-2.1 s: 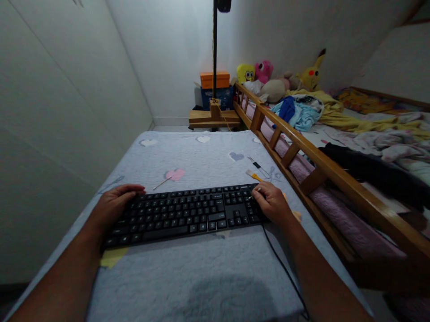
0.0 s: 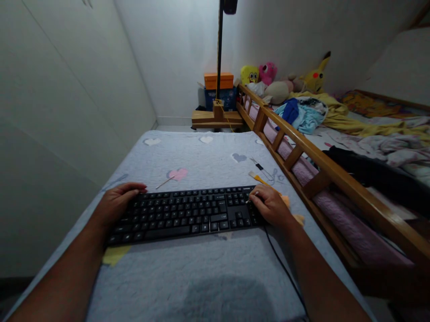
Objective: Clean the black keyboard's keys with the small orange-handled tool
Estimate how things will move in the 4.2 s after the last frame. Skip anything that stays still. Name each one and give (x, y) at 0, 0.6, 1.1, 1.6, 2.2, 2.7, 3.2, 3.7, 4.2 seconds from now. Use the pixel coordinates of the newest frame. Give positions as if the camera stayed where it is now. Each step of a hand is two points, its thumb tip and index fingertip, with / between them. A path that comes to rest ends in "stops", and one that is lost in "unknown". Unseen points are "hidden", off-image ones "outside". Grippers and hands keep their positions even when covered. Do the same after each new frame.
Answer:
cotton swab with wooden stick: (253, 198) (254, 188) (254, 188) (259, 188) (262, 192) (262, 191) (261, 186) (267, 186) (270, 187)
right hand: (251, 196)/(252, 203) (253, 187)/(252, 193) (254, 187)/(253, 193) (258, 186)/(257, 192) (262, 190)/(261, 197) (261, 188)/(261, 195) (260, 185)/(259, 192) (266, 185)/(265, 190) (269, 185)/(267, 191)

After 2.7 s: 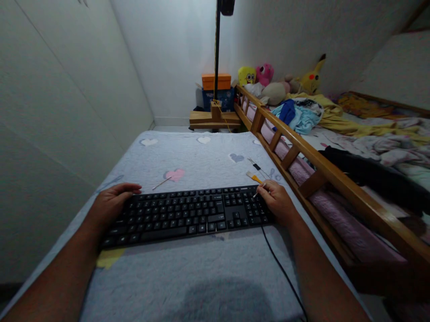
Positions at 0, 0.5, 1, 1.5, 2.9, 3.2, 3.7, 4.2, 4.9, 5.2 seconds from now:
cotton swab with wooden stick: (259, 191) (258, 186) (264, 186) (268, 187) (274, 189) (273, 191) (269, 190) (272, 191) stops
right hand: (258, 188)/(258, 195) (257, 185)/(257, 192) (264, 185)/(262, 190) (267, 185)/(265, 190) (270, 186)/(270, 192) (272, 189)/(272, 197) (268, 186)/(270, 195) (271, 190)/(270, 196) (272, 190)/(270, 196) (272, 195)/(274, 204)

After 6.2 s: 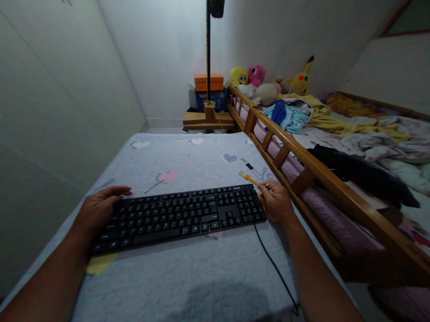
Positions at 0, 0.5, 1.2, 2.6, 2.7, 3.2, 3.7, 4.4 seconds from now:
cotton swab with wooden stick: (262, 187) (263, 188) (264, 191) (270, 206) (270, 207) (274, 214) (269, 214) (260, 218)
right hand: (260, 185)/(258, 191) (262, 188)/(261, 195) (263, 191)/(262, 198) (270, 207)/(265, 209) (271, 208)/(267, 211) (272, 212)/(272, 220) (267, 214)/(266, 221) (258, 216)/(257, 223)

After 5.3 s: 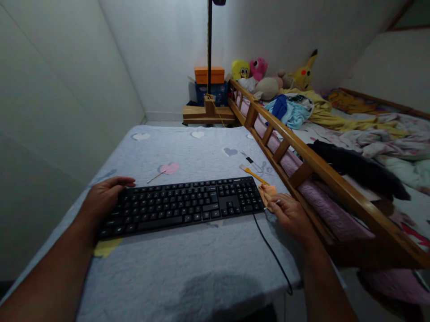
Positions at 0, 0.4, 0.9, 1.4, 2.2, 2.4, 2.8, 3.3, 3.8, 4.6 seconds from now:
cotton swab with wooden stick: (271, 205) (267, 205) (260, 205) (251, 207) (258, 206) (259, 206) (251, 206) (261, 204) stops
right hand: (270, 203)/(269, 210) (265, 203)/(265, 210) (259, 203)/(258, 210) (249, 205)/(249, 213) (258, 203)/(259, 211) (258, 204)/(258, 211) (251, 204)/(251, 212) (260, 202)/(261, 210) stops

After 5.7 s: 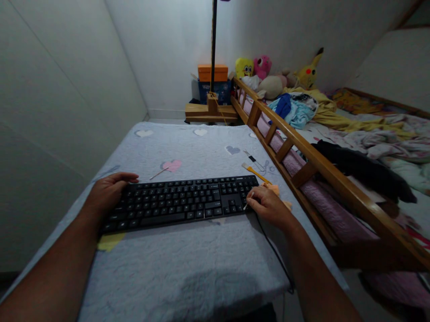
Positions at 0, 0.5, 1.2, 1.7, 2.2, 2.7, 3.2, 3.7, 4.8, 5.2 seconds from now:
cotton swab with wooden stick: (249, 201) (246, 195) (245, 187) (245, 182) (244, 179) (247, 178) (247, 180) (249, 183) (253, 198) (254, 199)
right hand: (249, 199)/(248, 205) (246, 192)/(245, 197) (245, 184)/(244, 189) (245, 181)/(243, 186) (245, 179)/(242, 183) (249, 178)/(246, 181) (248, 179)/(245, 182) (249, 184)/(246, 188) (253, 196)/(252, 202) (254, 196)/(254, 203)

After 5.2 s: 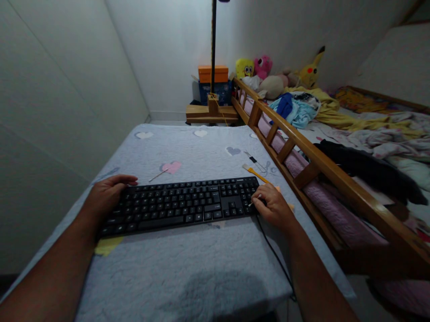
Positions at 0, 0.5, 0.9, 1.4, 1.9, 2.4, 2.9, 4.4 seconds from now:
cotton swab with wooden stick: (255, 201) (252, 194) (250, 190) (248, 186) (248, 184) (253, 192) (256, 201) (258, 192)
right hand: (255, 198)/(255, 206) (252, 192)/(252, 199) (250, 187)/(250, 194) (249, 184)/(245, 188) (249, 185)/(243, 185) (253, 192)/(249, 196) (255, 198)/(253, 206) (259, 190)/(254, 194)

